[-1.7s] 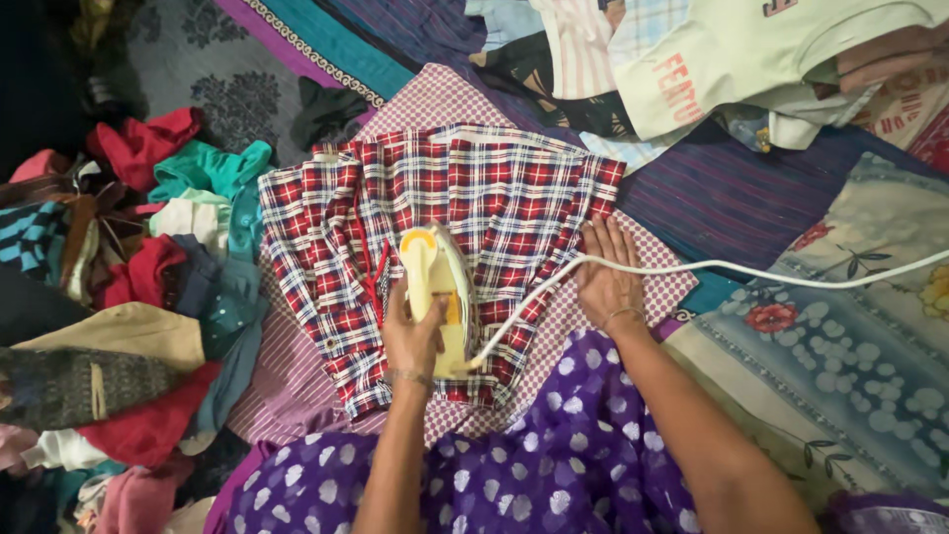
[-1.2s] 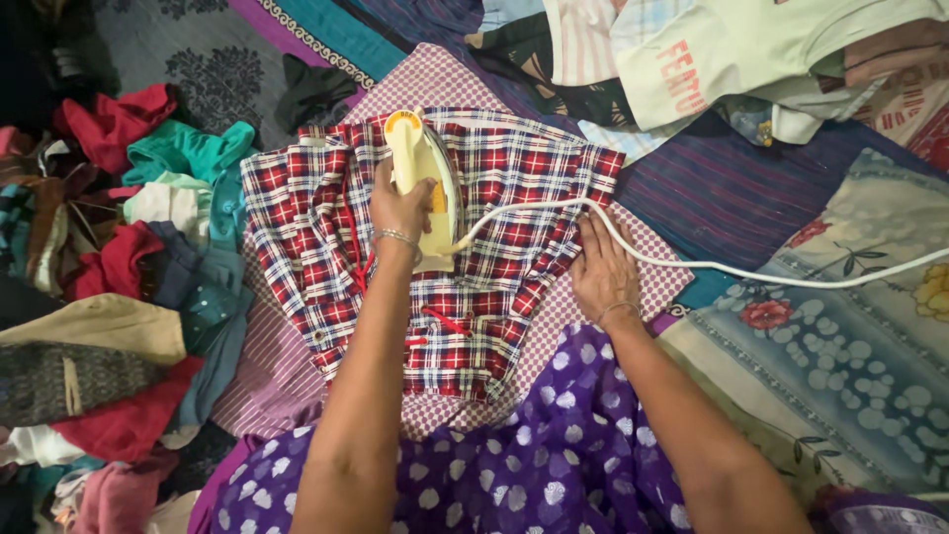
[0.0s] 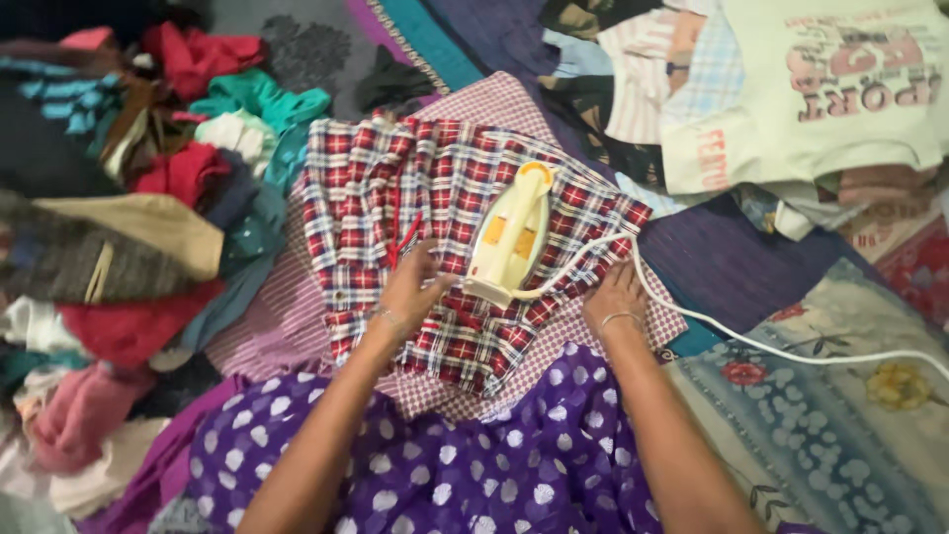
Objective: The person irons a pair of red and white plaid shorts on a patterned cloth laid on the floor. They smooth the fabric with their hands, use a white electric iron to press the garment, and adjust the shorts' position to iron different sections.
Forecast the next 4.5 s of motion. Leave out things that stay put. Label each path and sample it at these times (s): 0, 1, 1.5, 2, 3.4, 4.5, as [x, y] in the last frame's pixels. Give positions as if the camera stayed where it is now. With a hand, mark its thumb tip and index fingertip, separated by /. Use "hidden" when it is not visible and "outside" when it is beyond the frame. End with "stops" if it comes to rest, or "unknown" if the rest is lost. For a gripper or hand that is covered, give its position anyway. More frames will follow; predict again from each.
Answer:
red and white plaid shorts: [452, 245] [410, 225] [372, 227] [351, 218] [365, 199] [322, 173]
left hand: [453, 277]/[433, 242] [328, 234]/[318, 235] [344, 240]/[332, 218] [344, 232]/[320, 216] [336, 249]/[308, 239] [322, 237]/[311, 251]
right hand: [592, 288]/[624, 258] [474, 164]/[495, 138] [346, 148]/[332, 116] [339, 126]/[349, 119] [394, 132]/[407, 117] [501, 158]/[531, 149]

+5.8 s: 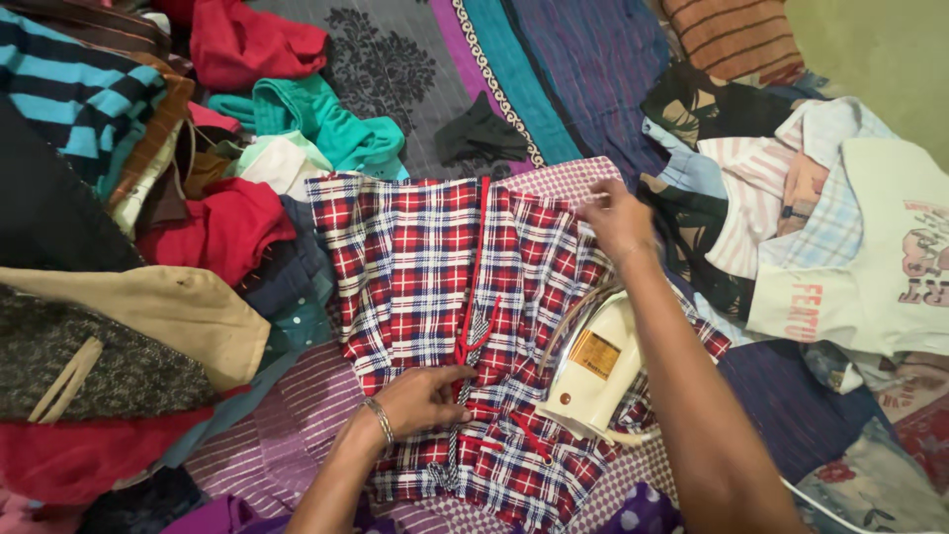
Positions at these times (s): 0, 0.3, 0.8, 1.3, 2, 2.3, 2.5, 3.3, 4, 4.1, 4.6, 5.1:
white and yellow electric iron: [599, 360] [599, 360] [608, 358] [521, 338] [528, 301] [477, 332] [482, 291] [554, 350] [552, 301] [550, 319] [510, 305] [519, 288]
red and white plaid shorts: [497, 323] [484, 345] stops
left hand: [468, 418]/[473, 371] [466, 416]/[471, 374] [473, 423]/[489, 377] [472, 447]/[478, 373] [466, 416]/[461, 407] [463, 431]/[466, 411] [465, 428]/[466, 403] [464, 409]/[466, 369] [462, 409]/[466, 370] [464, 408]/[467, 371] [471, 417]/[471, 384] [467, 420]/[471, 389]
right hand: [585, 206]/[599, 192] [654, 324]/[683, 328] [614, 338]/[619, 344] [528, 326]/[535, 316] [534, 277]/[541, 276] [485, 321]/[501, 299] [488, 277]/[499, 266] [557, 333]/[568, 321] [556, 270]/[560, 273] [557, 295]/[561, 291] [517, 286]/[527, 275] [525, 260]/[535, 253]

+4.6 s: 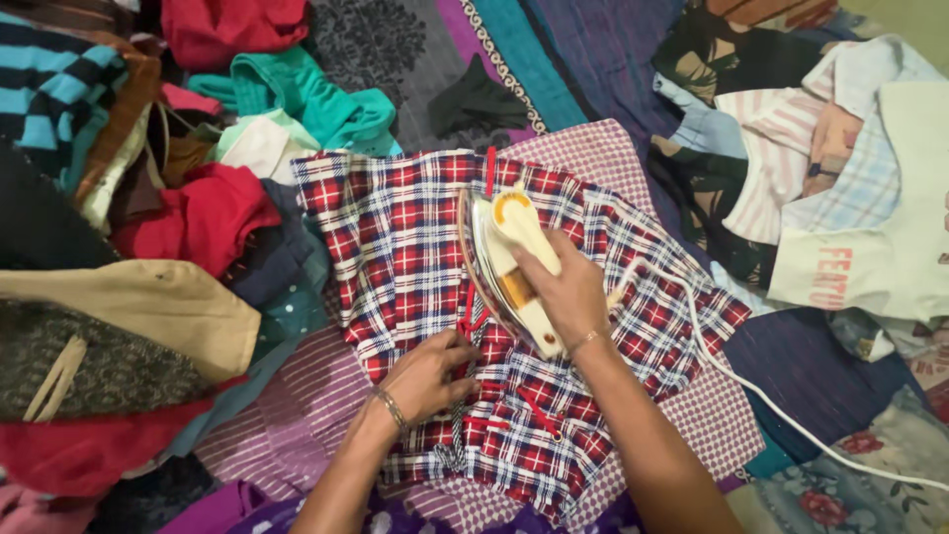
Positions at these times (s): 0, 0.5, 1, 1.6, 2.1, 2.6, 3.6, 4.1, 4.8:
white and yellow electric iron: [510, 270] [522, 249] [571, 284] [560, 285] [506, 255] [516, 280] [537, 294] [561, 256] [572, 355]
left hand: [477, 386]/[477, 354] [473, 389]/[477, 358] [474, 391]/[480, 350] [467, 378]/[468, 347] [463, 373]/[461, 344] [454, 349]/[449, 342] [468, 365]/[468, 339] [473, 387]/[482, 344] [471, 386]/[477, 345]
right hand: [519, 251]/[530, 240] [527, 223]/[538, 216] [579, 262]/[589, 255] [566, 265]/[572, 263] [511, 234]/[526, 223] [514, 258]/[527, 255] [541, 268]/[553, 267] [570, 233]/[583, 229] [583, 332]/[594, 321]

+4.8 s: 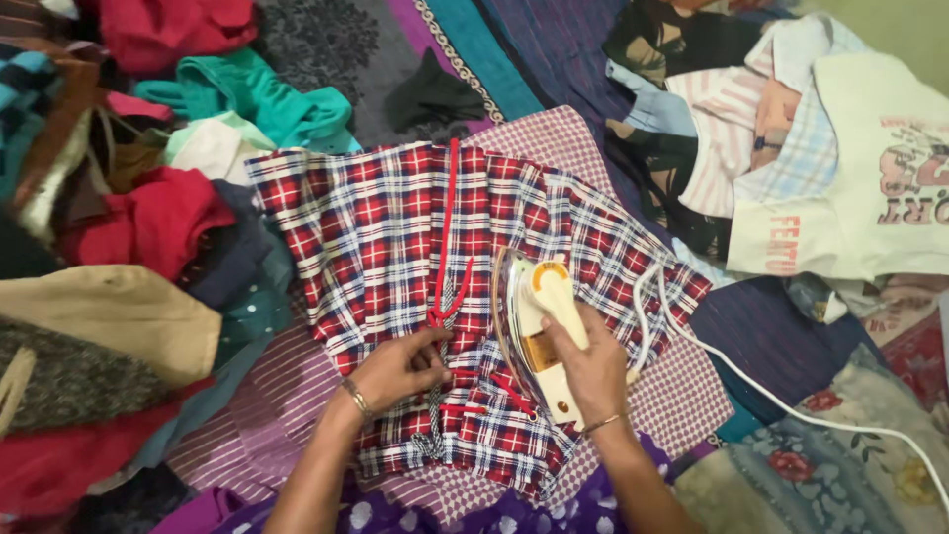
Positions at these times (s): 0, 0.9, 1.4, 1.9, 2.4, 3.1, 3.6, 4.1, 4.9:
white and yellow electric iron: [543, 338] [554, 290] [507, 314] [503, 346] [504, 374] [469, 426] [497, 434] [536, 410] [550, 418]
left hand: [447, 378]/[452, 337] [442, 379]/[450, 337] [440, 382]/[445, 341] [400, 405]/[398, 369] [357, 434]/[342, 402] [351, 430]/[321, 398] [342, 430]/[304, 375] [329, 395]/[285, 374] [295, 406]/[282, 387]
right hand: [551, 314]/[562, 304] [558, 263]/[565, 264] [514, 295]/[528, 287] [496, 316]/[514, 297] [503, 349]/[517, 326] [450, 422]/[456, 366] [478, 431]/[484, 373] [532, 392]/[539, 367] [543, 397]/[549, 380]

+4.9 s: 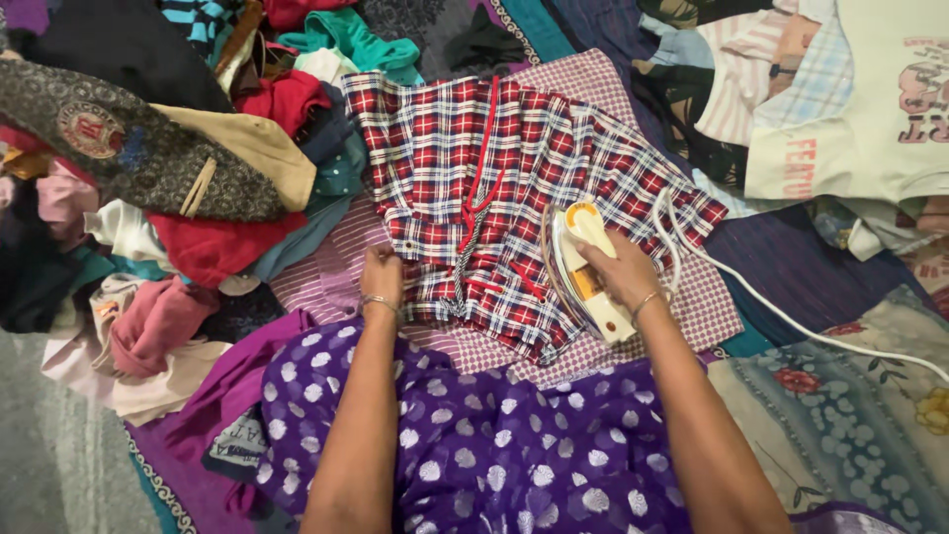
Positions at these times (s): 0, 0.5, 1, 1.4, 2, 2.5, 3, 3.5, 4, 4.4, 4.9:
white and yellow electric iron: [587, 271] [530, 250] [544, 248] [577, 178] [599, 172] [604, 226] [602, 231] [607, 252] [699, 191] [661, 211] [587, 219]
white power cord: [778, 311] [778, 311] [778, 311] [778, 311] [778, 311] [819, 335] [800, 361] [827, 341] [822, 348] [790, 352] [720, 356]
left hand: [395, 258]/[388, 251] [428, 252]/[394, 245] [508, 292]/[480, 236] [511, 298]/[481, 239] [511, 299]/[483, 236] [550, 261]/[523, 225] [625, 215]/[601, 191] [627, 244]/[614, 225] [724, 184]/[715, 169] [675, 204]/[667, 188] [603, 213]/[591, 196]
right hand: [578, 245]/[591, 248] [524, 231]/[536, 223] [543, 224]/[560, 215] [575, 151]/[594, 148] [593, 142]/[614, 138] [654, 179]/[653, 180] [741, 299]/[745, 295] outside outside outside [899, 421]/[892, 406]

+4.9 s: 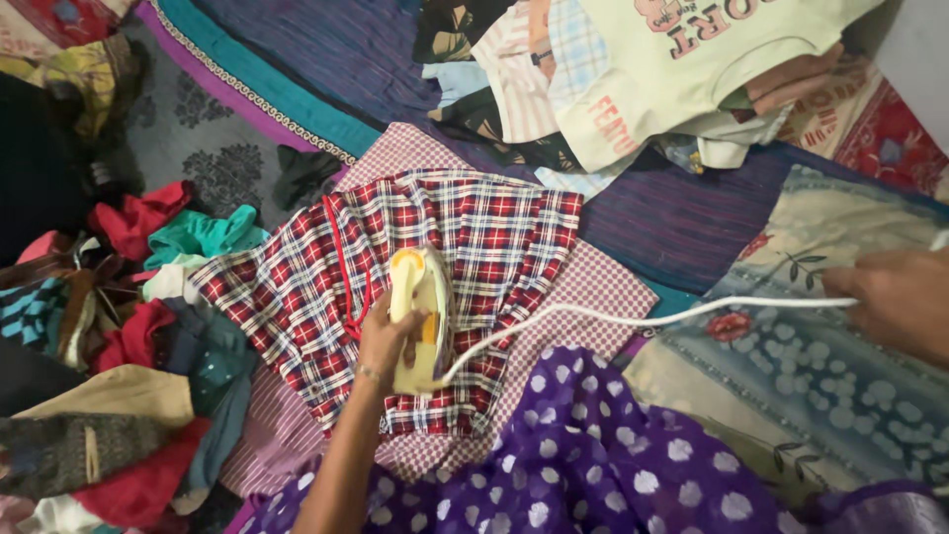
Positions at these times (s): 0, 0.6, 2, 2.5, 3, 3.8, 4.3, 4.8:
white and yellow electric iron: [420, 319] [418, 235] [345, 250] [326, 396] [287, 271] [276, 423] [253, 303] [284, 346]
white power cord: [682, 314] [682, 295] hidden [616, 363] [526, 292] [492, 302] [526, 316] [571, 360]
left hand: [423, 310]/[413, 296] [419, 224]/[412, 211] [343, 243]/[337, 231] [318, 392]/[315, 377] [286, 259]/[277, 251] [274, 412]/[267, 403] [242, 287]/[238, 283] [280, 333]/[273, 324]
right hand: [850, 313]/[835, 299] [868, 341]/[848, 325] unknown

